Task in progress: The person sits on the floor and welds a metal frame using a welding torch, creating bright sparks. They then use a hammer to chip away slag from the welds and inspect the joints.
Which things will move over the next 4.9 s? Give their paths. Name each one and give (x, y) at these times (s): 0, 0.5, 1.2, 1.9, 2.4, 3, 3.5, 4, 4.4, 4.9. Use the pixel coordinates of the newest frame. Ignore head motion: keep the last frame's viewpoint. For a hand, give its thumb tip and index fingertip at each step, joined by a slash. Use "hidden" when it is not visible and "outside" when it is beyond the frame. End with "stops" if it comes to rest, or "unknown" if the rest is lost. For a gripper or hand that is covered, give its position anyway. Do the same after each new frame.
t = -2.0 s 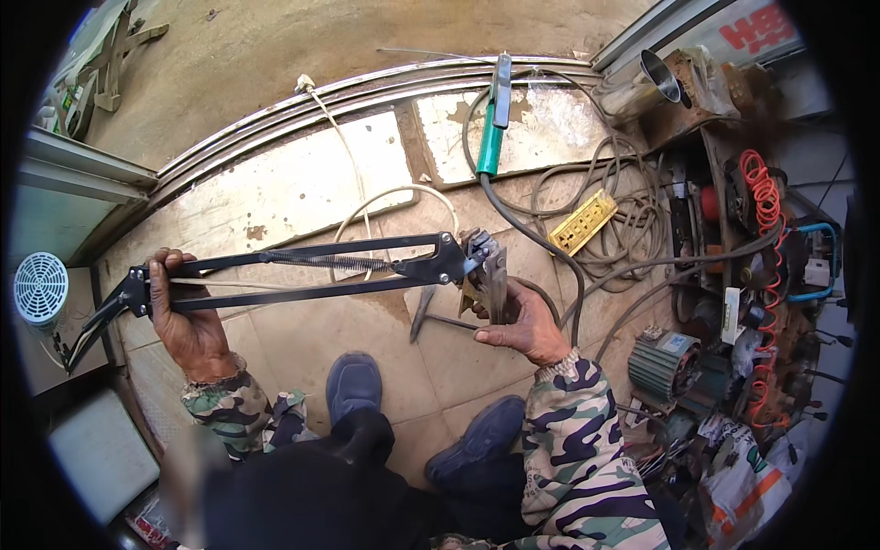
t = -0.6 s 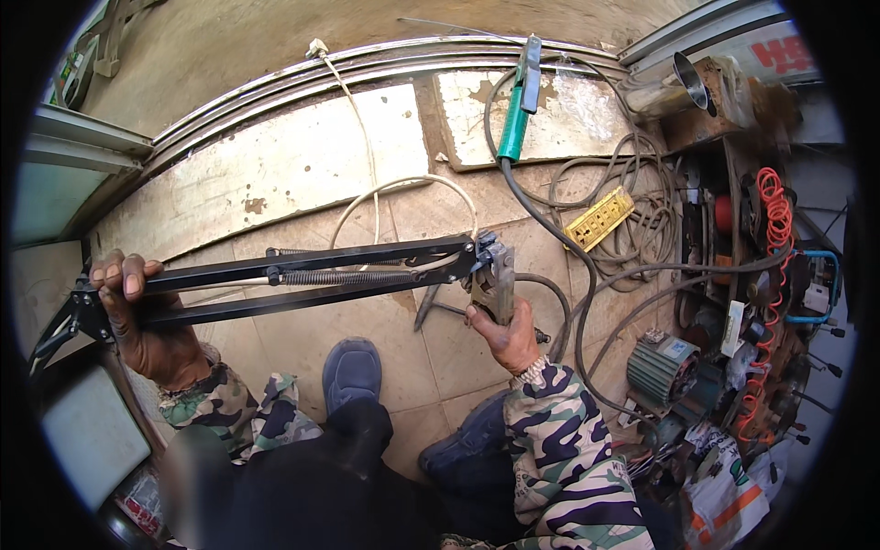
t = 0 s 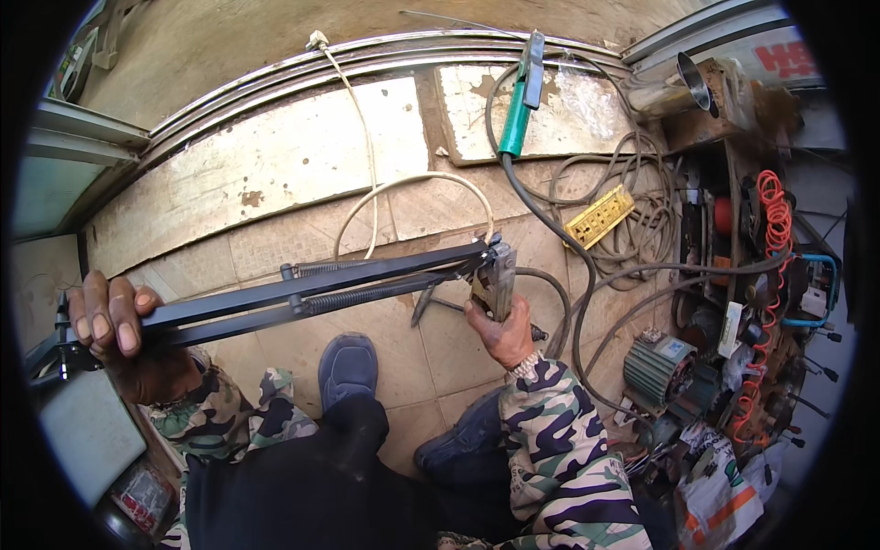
black articulated lamp arm with metal bracket: (291, 296) (308, 312) (330, 331) (292, 317) (259, 321) (229, 272) (224, 277) (228, 279) stops
green and black welding electrode holder: (523, 96) (523, 96) (523, 96) (529, 85) (726, 126) (791, 261) (777, 347) (748, 370) (731, 367) (703, 381)
left hand: (106, 342)/(90, 337) (115, 370)/(106, 365) (152, 412)/(129, 401) (138, 341)/(135, 336) (101, 330)/(101, 261) (108, 261)/(121, 235) (122, 258)/(133, 247) (117, 267)/(127, 262) (109, 275)/(119, 269) (106, 276)/(117, 271)
right hand: (466, 307)/(477, 296) (448, 300)/(466, 292) (475, 314)/(490, 286) (492, 126)/(519, 137) (685, 152)/(688, 150) (765, 273)/(752, 262) (725, 373)/(727, 351) (691, 410)/(700, 396) (670, 414)/(684, 406) (657, 419)/(672, 396)

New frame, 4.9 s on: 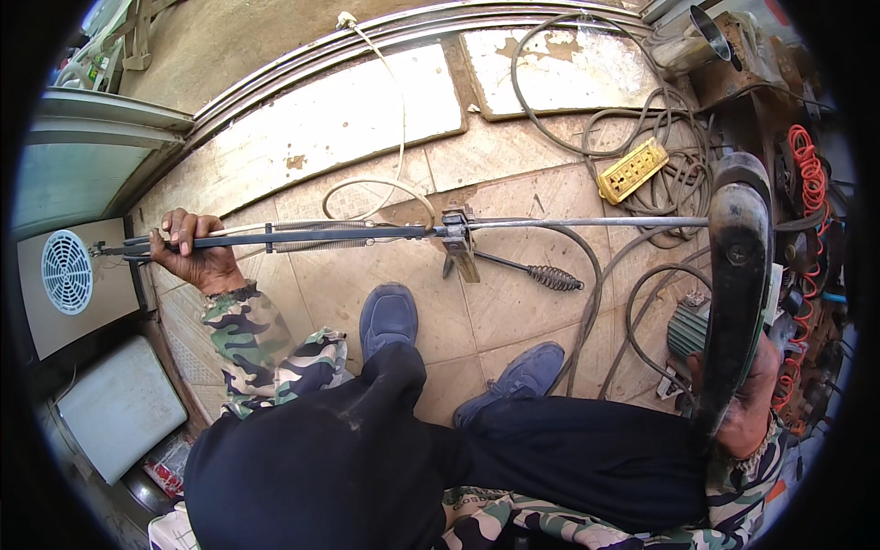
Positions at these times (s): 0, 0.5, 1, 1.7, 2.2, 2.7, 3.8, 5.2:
green and black welding electrode holder: (736, 291) (790, 299) (748, 314) (722, 314) (722, 312) (720, 312) (724, 314) (718, 310)
right hand: (694, 363)/(709, 335) (709, 345)/(732, 296) (694, 371)/(714, 344) (682, 363)/(699, 334) (683, 362)/(699, 332) (681, 360)/(696, 330) (683, 379)/(713, 320) (685, 358)/(699, 329)

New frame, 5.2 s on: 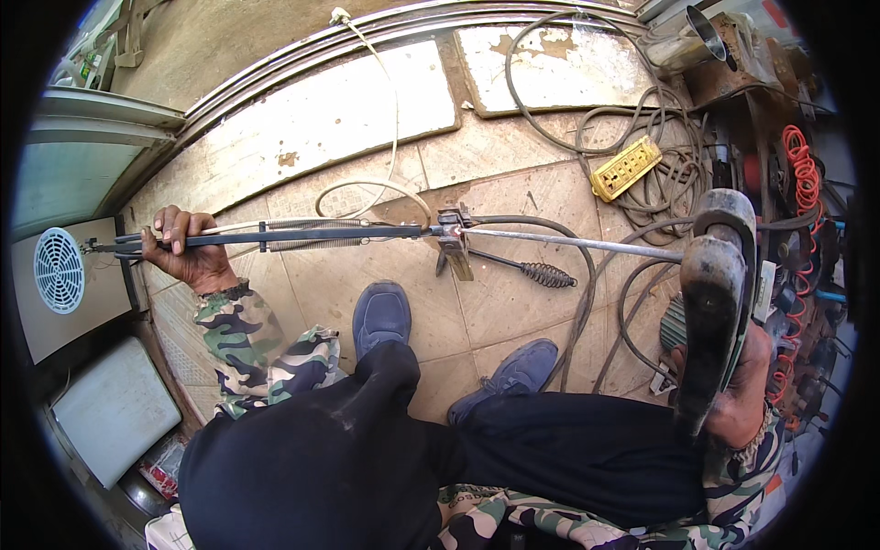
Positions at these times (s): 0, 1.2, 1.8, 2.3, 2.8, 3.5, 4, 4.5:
green and black welding electrode holder: (714, 308) (710, 308) (737, 296) (720, 303) (727, 292) (712, 301) stops
right hand: (680, 355)/(693, 327) (677, 355)/(693, 333) (687, 375)/(721, 301) (681, 374)/(701, 312) (682, 362)/(703, 313) (681, 358)/(695, 331) (679, 355)/(692, 320) (679, 355)/(691, 323)

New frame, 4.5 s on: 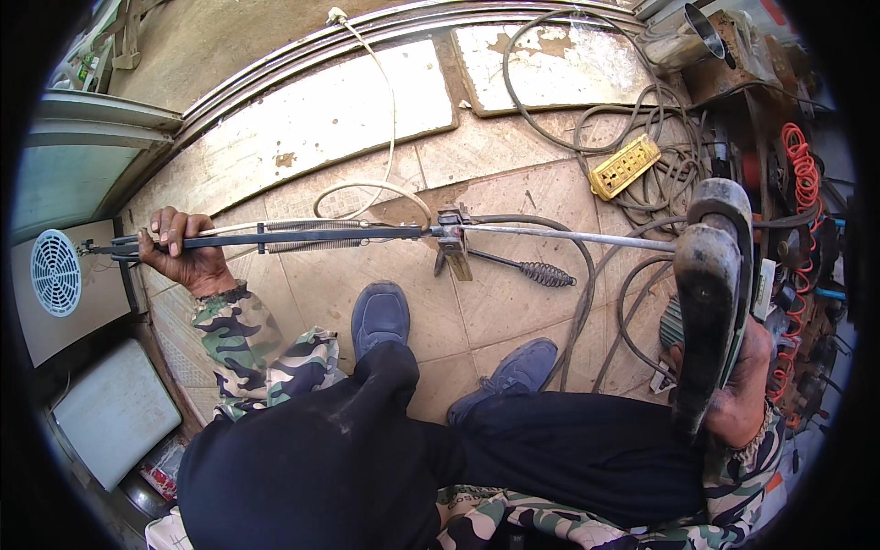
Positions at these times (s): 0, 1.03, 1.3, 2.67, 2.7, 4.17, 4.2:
green and black welding electrode holder: (710, 298) (704, 296) (710, 302) (774, 257) (778, 260) (749, 261) (753, 258)
left hand: (141, 234)/(153, 235) (139, 238)/(150, 237) (144, 236)/(153, 235) (133, 243)/(147, 242) (134, 242)/(147, 242) (106, 251)/(122, 262) (98, 250)/(116, 263)
right hand: (680, 353)/(691, 321) (673, 357)/(687, 312) (673, 370)/(693, 304) (722, 312)/(739, 291) (724, 317)/(740, 297) (700, 333)/(723, 287) (699, 332)/(722, 293)

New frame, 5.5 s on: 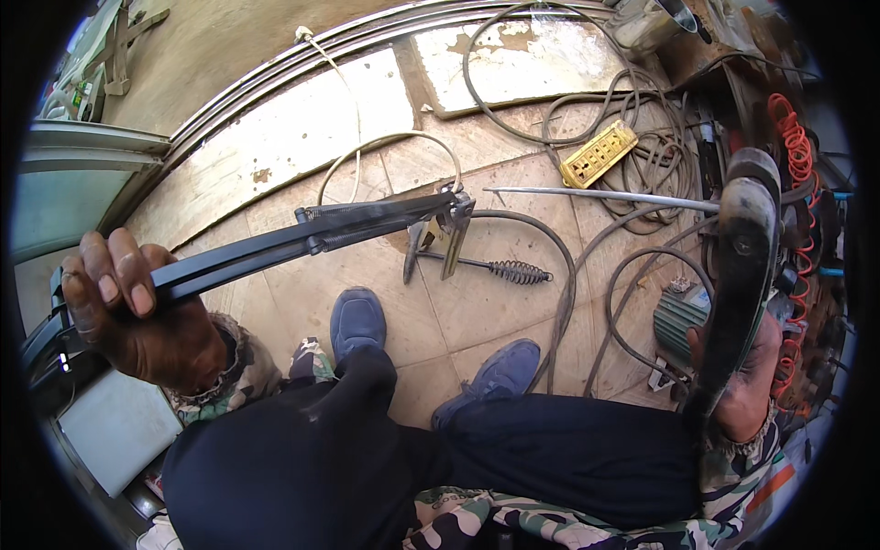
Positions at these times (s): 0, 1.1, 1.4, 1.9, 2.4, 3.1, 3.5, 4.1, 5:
black articulated lamp arm with metal bracket: (305, 236) (307, 235) (311, 231) (307, 228) (307, 225) (305, 223) (308, 219) stops
green and black welding electrode holder: (737, 278) (705, 258) (703, 257) (701, 249) (699, 247) (700, 243) (700, 240) (697, 239) (715, 237)
left hand: (72, 287)/(100, 309) (84, 279)/(115, 309) (85, 273)/(115, 304) (85, 271)/(111, 300) (86, 266)/(112, 296) (85, 263)/(109, 291) (86, 255)/(112, 286) stops
right hand: (693, 337)/(712, 322) (678, 325)/(689, 301) (676, 324)/(687, 296) (677, 319)/(686, 290) (678, 318)/(686, 287) (676, 313)/(685, 284) (678, 312)/(687, 285) (677, 309)/(688, 283) (680, 335)/(699, 257)

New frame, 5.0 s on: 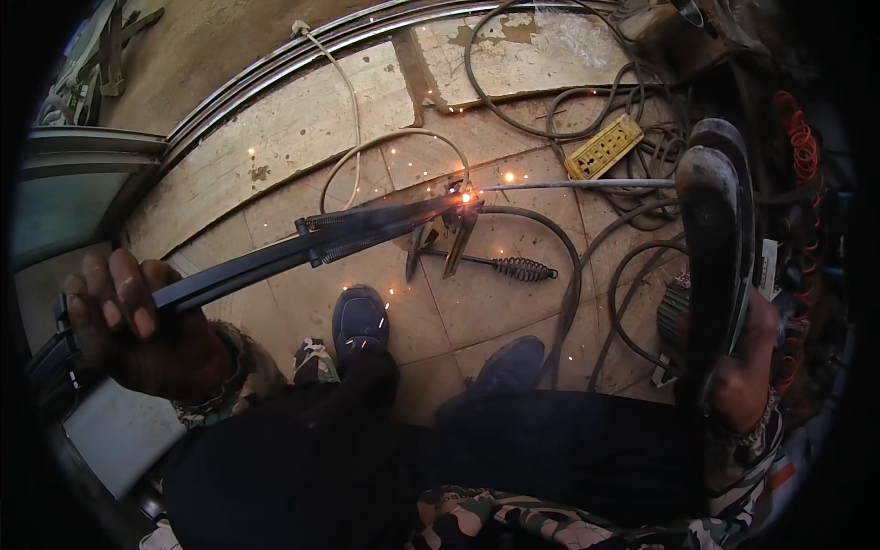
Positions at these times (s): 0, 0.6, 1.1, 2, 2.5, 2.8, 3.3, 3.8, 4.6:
black articulated lamp arm with metal bracket: (304, 246) (302, 250) (302, 249) (302, 248) (303, 248) (301, 250) (297, 250) (288, 256) (291, 249)
green and black welding electrode holder: (716, 253) (704, 256) (700, 256) (719, 245) (707, 248) (702, 251) (695, 250) (687, 247) (716, 246)
right hand: (681, 348)/(701, 272) (678, 328)/(691, 299) (677, 327)/(687, 296) (686, 337)/(701, 262) (677, 324)/(689, 289) (677, 324)/(686, 290) (674, 327)/(684, 290) (668, 325)/(677, 291) (678, 323)/(693, 283)

